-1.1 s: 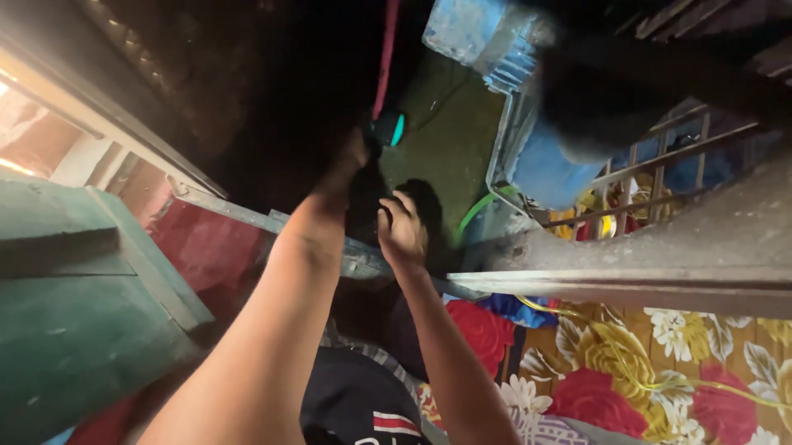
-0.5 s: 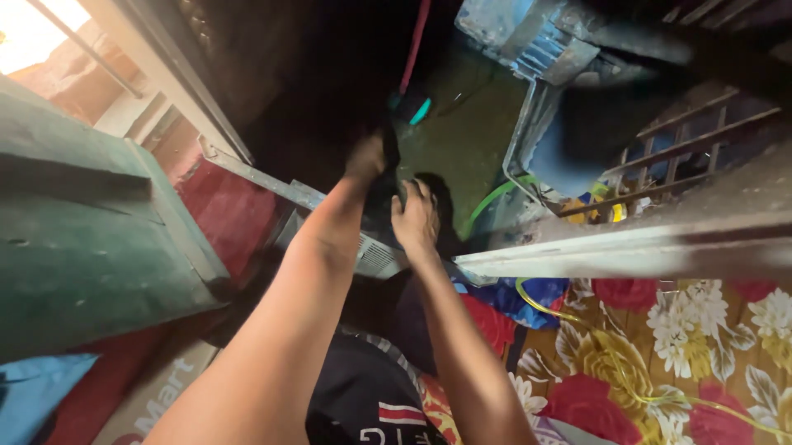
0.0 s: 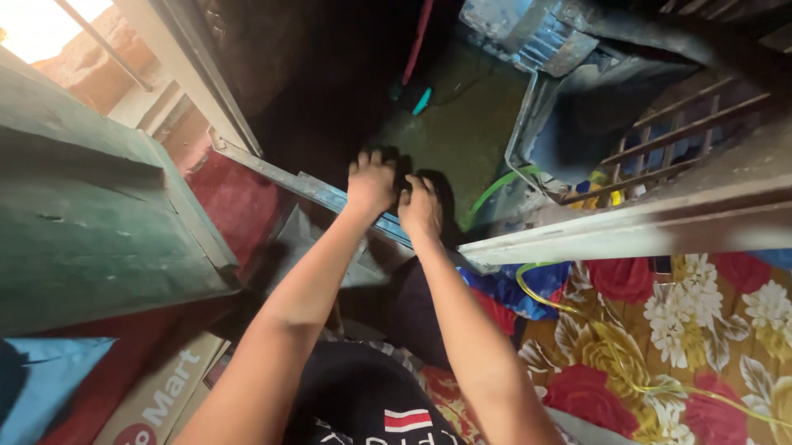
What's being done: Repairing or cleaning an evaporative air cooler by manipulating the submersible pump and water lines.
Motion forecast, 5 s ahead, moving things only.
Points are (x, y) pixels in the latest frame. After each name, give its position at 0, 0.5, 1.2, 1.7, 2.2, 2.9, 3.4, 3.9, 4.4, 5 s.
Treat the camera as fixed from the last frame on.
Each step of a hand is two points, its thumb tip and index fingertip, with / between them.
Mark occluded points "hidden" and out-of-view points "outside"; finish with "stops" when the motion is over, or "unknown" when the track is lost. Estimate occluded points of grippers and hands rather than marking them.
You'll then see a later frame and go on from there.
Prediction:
black and teal submersible pump: (415, 98) (415, 98) (394, 94) (384, 100) (384, 107) (382, 109) (379, 106) (383, 101) (386, 96) (378, 114)
red water hose: (418, 41) (418, 41) (418, 41) (420, 10) (419, 17) (419, 9) (415, 15) (414, 12) (419, 2) outside
left hand: (397, 190)/(390, 161) (387, 192)/(378, 182) (384, 183)/(374, 174) (384, 180)/(374, 171) (383, 179)/(374, 172) (378, 179)/(375, 177) (377, 178)/(375, 177) (378, 178)/(378, 177) (379, 176)/(380, 177) (373, 131)/(371, 120)
right hand: (406, 191)/(410, 175) (402, 141)/(416, 119) (399, 118)/(410, 84) (386, 122)/(404, 100) (400, 131)/(407, 112) (396, 129)/(392, 94) (397, 134)/(391, 92) (390, 125)/(395, 96) (382, 105)/(396, 85) (379, 107)/(388, 105)

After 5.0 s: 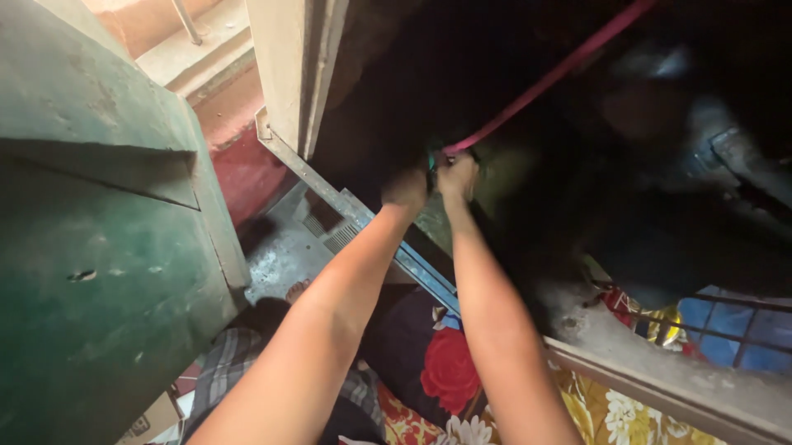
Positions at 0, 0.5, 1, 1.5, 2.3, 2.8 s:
black and teal submersible pump: (438, 163) (438, 179) (445, 183) hidden hidden (484, 181)
red water hose: (548, 79) (556, 76) (579, 77) (589, 83) (614, 64) (587, 57)
left hand: (423, 174)/(423, 160) (438, 161)/(434, 162) (444, 162)/(438, 161) (457, 172)/(450, 175) (451, 164)/(457, 167) (507, 141)/(501, 136)
right hand: (439, 152)/(447, 152) (437, 158)/(445, 159) (446, 162)/(445, 164) (454, 162)/(448, 175) (460, 163)/(458, 163) (496, 139)/(502, 131)

